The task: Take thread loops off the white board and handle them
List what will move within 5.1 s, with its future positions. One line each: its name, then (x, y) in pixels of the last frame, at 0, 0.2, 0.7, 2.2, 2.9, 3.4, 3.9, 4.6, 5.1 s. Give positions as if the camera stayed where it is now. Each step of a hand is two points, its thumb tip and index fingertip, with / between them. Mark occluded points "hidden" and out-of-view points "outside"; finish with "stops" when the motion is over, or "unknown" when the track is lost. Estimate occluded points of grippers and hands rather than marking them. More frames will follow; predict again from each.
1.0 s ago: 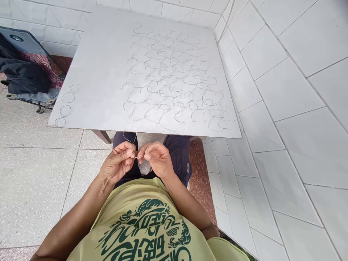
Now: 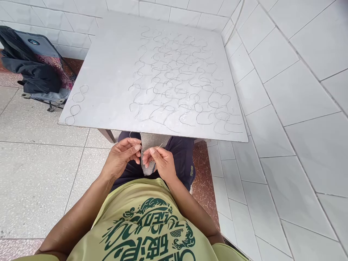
left hand: (140, 147)/(141, 143) (131, 138)/(135, 138) (129, 136)/(129, 143) (141, 144)/(142, 148) (139, 128)/(143, 132) (139, 137)/(137, 131) (138, 134)/(137, 128) (144, 147)/(142, 157) (142, 150)/(141, 159)
right hand: (151, 150)/(144, 155) (152, 148)/(143, 155) (155, 148)/(147, 156) (150, 149)/(143, 154) (145, 154)/(142, 162) (144, 152)/(141, 160) (144, 152)/(139, 161) (147, 151)/(145, 159) (147, 150)/(145, 160)

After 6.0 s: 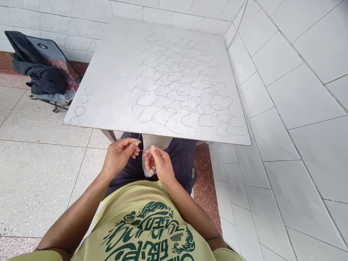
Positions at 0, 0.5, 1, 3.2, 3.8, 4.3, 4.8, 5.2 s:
thin thread loop: (139, 145) (131, 114) (124, 39) hidden hidden hidden hidden hidden
thin thread loop: (85, 95) (85, 95) (85, 95) (85, 95) (85, 95) (85, 95) (89, 106) (105, 116)
left hand: (140, 142)/(140, 144) (130, 121)/(132, 124) (120, 51)/(120, 55) (86, 94)/(88, 95) (87, 93)/(90, 93) (89, 98)/(91, 95) (90, 104)/(93, 105) (103, 107)/(101, 108)
right hand: (153, 146)/(146, 156) (173, 153)/(169, 159) (181, 146)/(184, 142) (178, 146)/(183, 141) (179, 146)/(182, 142) (180, 147)/(183, 143) (179, 146)/(182, 142) (159, 152)/(157, 148)

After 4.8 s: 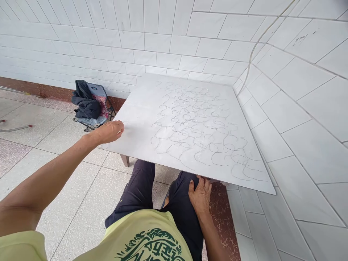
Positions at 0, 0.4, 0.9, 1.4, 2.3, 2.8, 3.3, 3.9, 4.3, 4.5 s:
thin thread loop: (122, 135) (141, 149) (163, 172) (164, 171) (166, 172) (166, 174) (166, 171) (166, 173) (165, 175) (165, 177)
left hand: (121, 133)/(123, 133) (134, 139)/(132, 139) (151, 159)/(150, 159) (158, 172)/(156, 172) (156, 174)/(154, 174) (156, 174)/(154, 174) (159, 172)/(157, 171) (158, 176)/(155, 177) (160, 179)/(159, 177) (154, 169)/(158, 169)
right hand: (193, 181)/(196, 176) (174, 185)/(172, 180) (158, 173)/(155, 176) (160, 173)/(157, 173) (165, 168)/(164, 173) (168, 168)/(165, 174) (164, 174)/(160, 177) (161, 183)/(158, 183) (160, 181)/(158, 187) (160, 182)/(159, 188)

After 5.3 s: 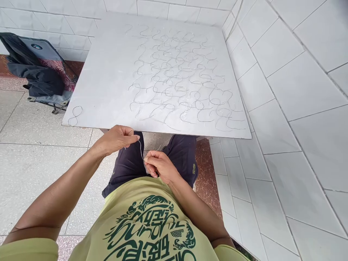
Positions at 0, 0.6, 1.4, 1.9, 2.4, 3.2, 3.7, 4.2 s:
thin thread loop: (141, 147) (142, 144) (141, 145) (141, 145) (140, 144) (114, 79) (119, 53) (119, 49)
left hand: (141, 138)/(128, 143) (142, 127)/(142, 141) (131, 118)/(144, 135) (139, 132)/(144, 138) (138, 133)/(142, 139) (110, 78)/(109, 80) (121, 46)/(117, 46) (121, 41)/(117, 43)
right hand: (144, 160)/(148, 164) (144, 157)/(147, 161) (142, 156)/(144, 161) (141, 153)/(142, 159) (143, 152)/(143, 158) (164, 143)/(163, 150) (179, 139)/(177, 146) (178, 138)/(177, 147)

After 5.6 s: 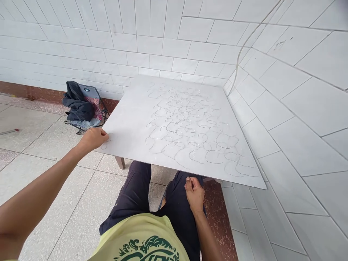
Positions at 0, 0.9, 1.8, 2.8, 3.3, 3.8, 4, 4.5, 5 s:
thin thread loop: (106, 141) (160, 175) (162, 176) (157, 172) (158, 172) (157, 174) (158, 174) (155, 173) (156, 172)
left hand: (107, 138)/(105, 139) (158, 164)/(158, 160) (165, 179)/(162, 180) (162, 178)/(160, 180) (162, 178)/(160, 179) (159, 178)/(157, 179) (157, 181)/(158, 179) (156, 183)/(155, 182) (155, 181)/(155, 179)
right hand: (188, 178)/(187, 183) (164, 174)/(160, 178) (165, 178)/(161, 176) (167, 174)/(168, 174) (168, 173)/(169, 176) (168, 175)/(165, 181) (165, 179)/(160, 186) (164, 180)/(155, 190) (166, 182)/(155, 187)

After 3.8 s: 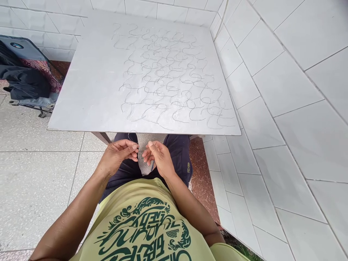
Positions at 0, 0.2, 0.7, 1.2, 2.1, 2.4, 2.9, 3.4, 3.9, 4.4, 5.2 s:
thin thread loop: (134, 144) (135, 143) (132, 142) (133, 141) (136, 146) (136, 146) (136, 144) (136, 145) (135, 145) (136, 147) (136, 151)
left hand: (139, 147)/(138, 148) (137, 150)/(139, 148) (136, 153)/(137, 151) (136, 150)/(136, 149) (131, 144)/(136, 138) (125, 136)/(128, 143) (129, 134)/(118, 144) (130, 132)/(122, 143) (127, 133)/(132, 140) (129, 133)/(134, 136) (129, 132)/(126, 140)
right hand: (149, 142)/(148, 148) (146, 146)/(142, 154) (145, 148)/(138, 159) (147, 149)/(137, 156) (151, 146)/(142, 153) (149, 147)/(141, 155) (150, 147)/(144, 157) (151, 146)/(143, 156) (149, 147)/(141, 156) (152, 146)/(144, 156) (150, 149)/(142, 158)

